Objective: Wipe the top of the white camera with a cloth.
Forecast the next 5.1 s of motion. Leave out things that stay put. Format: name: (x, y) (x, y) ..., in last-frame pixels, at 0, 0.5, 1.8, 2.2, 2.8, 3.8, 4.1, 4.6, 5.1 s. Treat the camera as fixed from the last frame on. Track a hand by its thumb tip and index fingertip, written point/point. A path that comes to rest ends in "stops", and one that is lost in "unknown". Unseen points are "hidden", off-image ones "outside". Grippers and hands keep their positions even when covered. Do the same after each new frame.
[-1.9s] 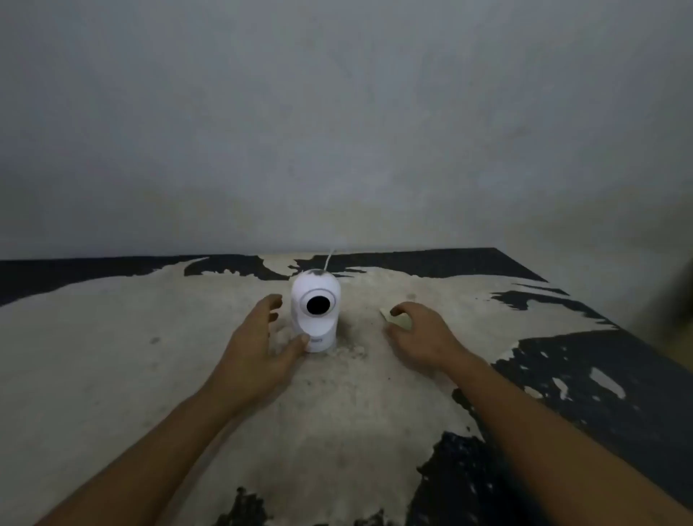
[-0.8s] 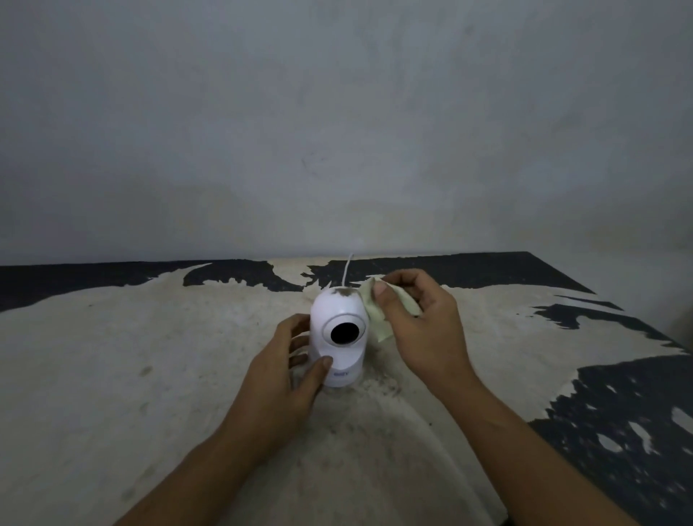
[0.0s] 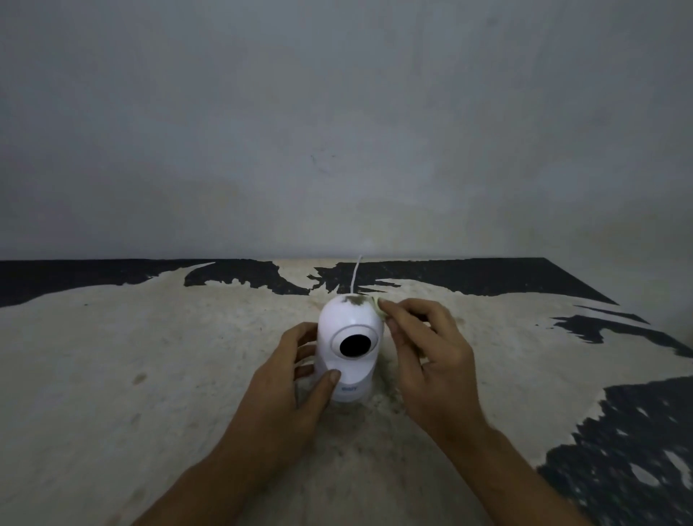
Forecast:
light green cloth: (382, 310) (394, 321) hidden hidden (403, 315) (400, 334) (374, 338) (375, 336) (378, 330)
left hand: (347, 375)/(327, 323) (346, 377)/(327, 323) (348, 376)/(328, 322) (347, 376)/(328, 323) (348, 370)/(333, 323) (345, 368)/(323, 317) (351, 365)/(318, 321) (341, 360)/(318, 315) (343, 360)/(316, 312)
right hand: (394, 327)/(388, 299) (388, 329)/(377, 305) (389, 314)/(369, 289) (388, 319)/(367, 293) (398, 317)/(387, 298) (384, 329)/(378, 305) (357, 347)/(335, 332) (363, 347)/(345, 326) (342, 353)/(355, 322)

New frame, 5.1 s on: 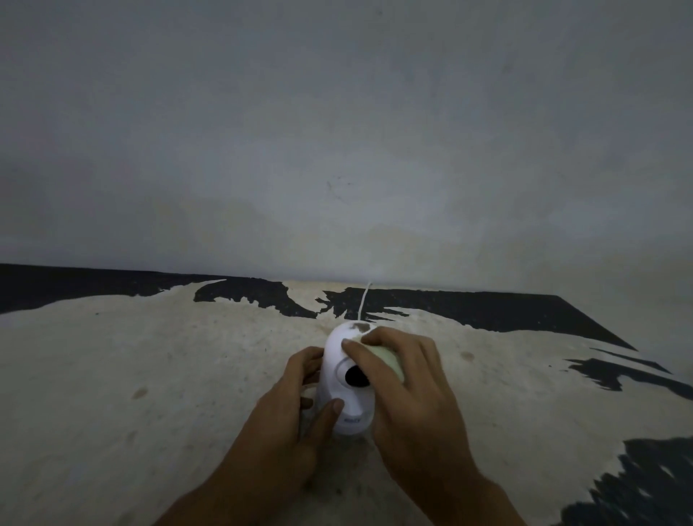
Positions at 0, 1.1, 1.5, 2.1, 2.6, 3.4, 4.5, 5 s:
light green cloth: (384, 360) hidden hidden hidden hidden (389, 343) (371, 337) (362, 335)
left hand: (347, 389)/(323, 336) (349, 401)/(329, 342) (347, 401)/(328, 340) (348, 395)/(325, 342) (349, 400)/(330, 346) (347, 396)/(327, 344) (350, 400)/(333, 349) (348, 397)/(328, 339)
right hand: (346, 381)/(361, 350) (404, 343)/(388, 319) (405, 345)/(390, 316) (389, 343)/(378, 316) (394, 348)/(380, 320) (397, 357)/(388, 335) (381, 363)/(379, 331) (362, 362)/(361, 333)

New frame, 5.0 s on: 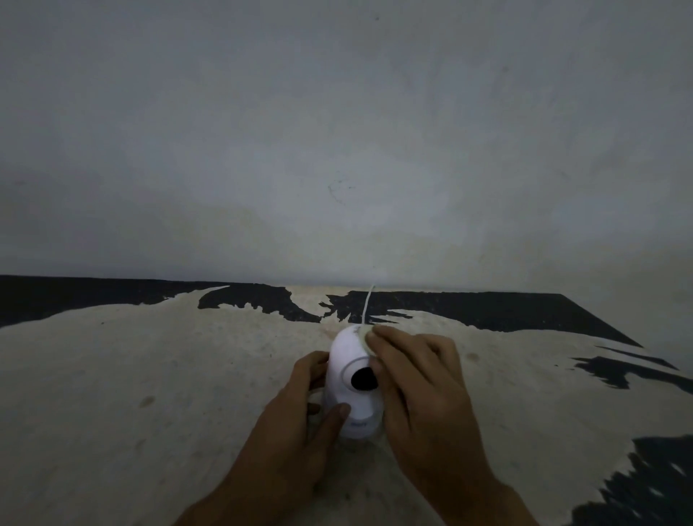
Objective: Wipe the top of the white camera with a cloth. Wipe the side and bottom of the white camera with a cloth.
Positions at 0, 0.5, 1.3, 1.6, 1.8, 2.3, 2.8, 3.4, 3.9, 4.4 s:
light green cloth: (367, 338) (347, 346) (343, 393) (379, 378) (365, 372) (322, 357) (358, 339) (353, 331) (353, 321) (351, 319)
left hand: (355, 402)/(333, 343) (354, 399)/(332, 349) (352, 398)/(338, 353) (331, 394)/(317, 356) (341, 387)/(339, 374) (343, 355)/(339, 330) (357, 362)/(361, 329) (356, 346)/(356, 326) (351, 331)/(354, 318) (353, 323)/(359, 311)
right hand: (368, 365)/(366, 336) (363, 382)/(343, 351) (353, 395)/(355, 359) (388, 365)/(392, 352) (381, 373)/(377, 353) (389, 366)/(404, 332) (338, 404)/(381, 333) (338, 406)/(379, 334) (333, 409)/(377, 335) (335, 417)/(376, 339)

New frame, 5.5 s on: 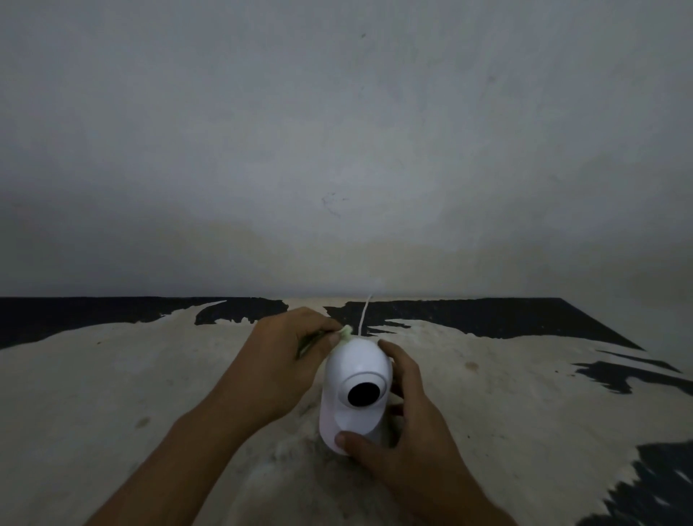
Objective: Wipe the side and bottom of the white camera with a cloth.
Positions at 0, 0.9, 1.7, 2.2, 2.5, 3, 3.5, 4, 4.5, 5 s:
light green cloth: (343, 333) (403, 372) (358, 335) (356, 329) (354, 324) (339, 343) (345, 333) (376, 363) (373, 425) (361, 391)
left hand: (336, 335)/(347, 325) (367, 341)/(374, 320) (354, 381)/(349, 338) (351, 387)/(315, 322) (350, 386)/(316, 321) (350, 387)/(312, 317) (348, 387)/(304, 309) (348, 390)/(311, 314) (345, 390)/(315, 322) (339, 384)/(314, 320)
right hand: (334, 434)/(373, 350) (415, 358)/(412, 337) (377, 333)/(348, 329) (368, 336)/(345, 337) (353, 318)/(337, 312) (354, 341)/(338, 335) (360, 324)/(344, 325) (391, 399)/(376, 379) (370, 449)/(361, 426) (354, 430)/(354, 396)

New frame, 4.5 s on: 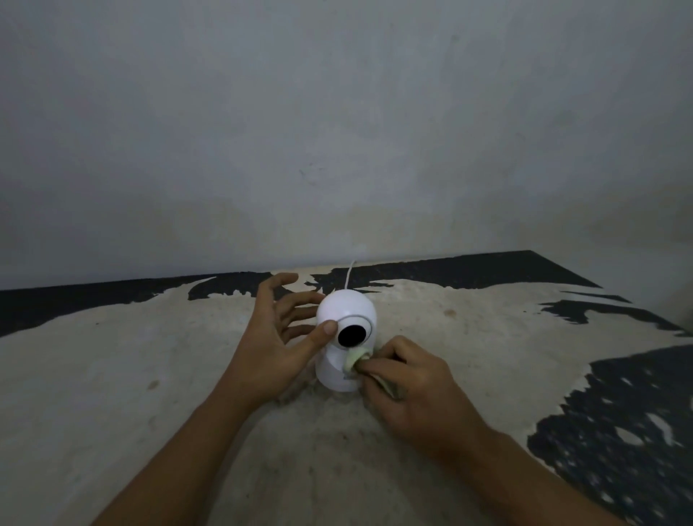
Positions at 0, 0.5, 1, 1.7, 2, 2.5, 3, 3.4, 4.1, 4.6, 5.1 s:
light green cloth: (363, 362) (350, 333) (337, 369) (366, 373) (373, 391) (382, 362) (341, 409) (333, 405) (336, 333) (333, 374) (416, 361)
left hand: (336, 332)/(304, 279) (330, 328)/(303, 277) (330, 327)/(309, 280) (330, 325)/(307, 287) (330, 327)/(304, 287) (331, 329)/(306, 286) (329, 330)/(303, 283) (325, 330)/(301, 284) (298, 322)/(296, 287) (295, 321)/(292, 284) (418, 334)/(399, 322)
right hand: (361, 381)/(352, 364) (346, 364)/(344, 339) (344, 391)/(339, 376) (382, 385)/(367, 372) (374, 378)/(367, 375) (382, 355)/(380, 344) (339, 382)/(329, 372) (331, 384)/(322, 376) (339, 333)/(336, 313) (338, 413)/(337, 398) (422, 346)/(424, 301)

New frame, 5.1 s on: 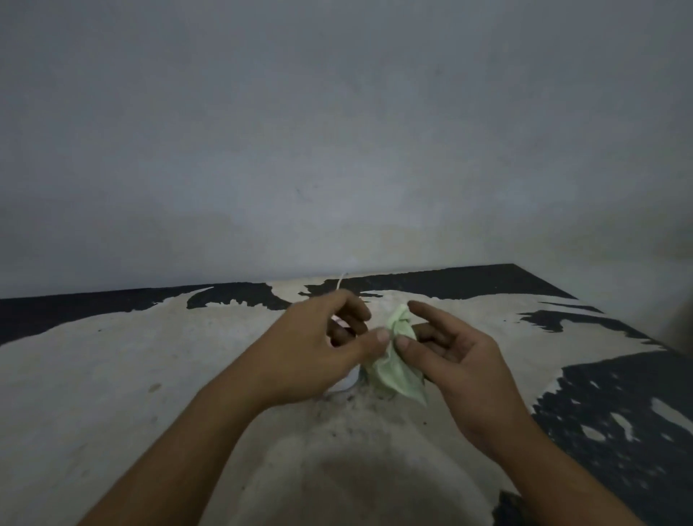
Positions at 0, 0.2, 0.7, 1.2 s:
light green cloth: (397, 360) (427, 381) (465, 361) (444, 352)
left hand: (397, 335)/(382, 326) (428, 359)/(425, 353) (460, 352)/(446, 339) (429, 349)/(424, 335)
right hand: (403, 347)/(406, 308) (423, 367)/(417, 331) (478, 327)/(468, 336) (450, 337)/(457, 322)

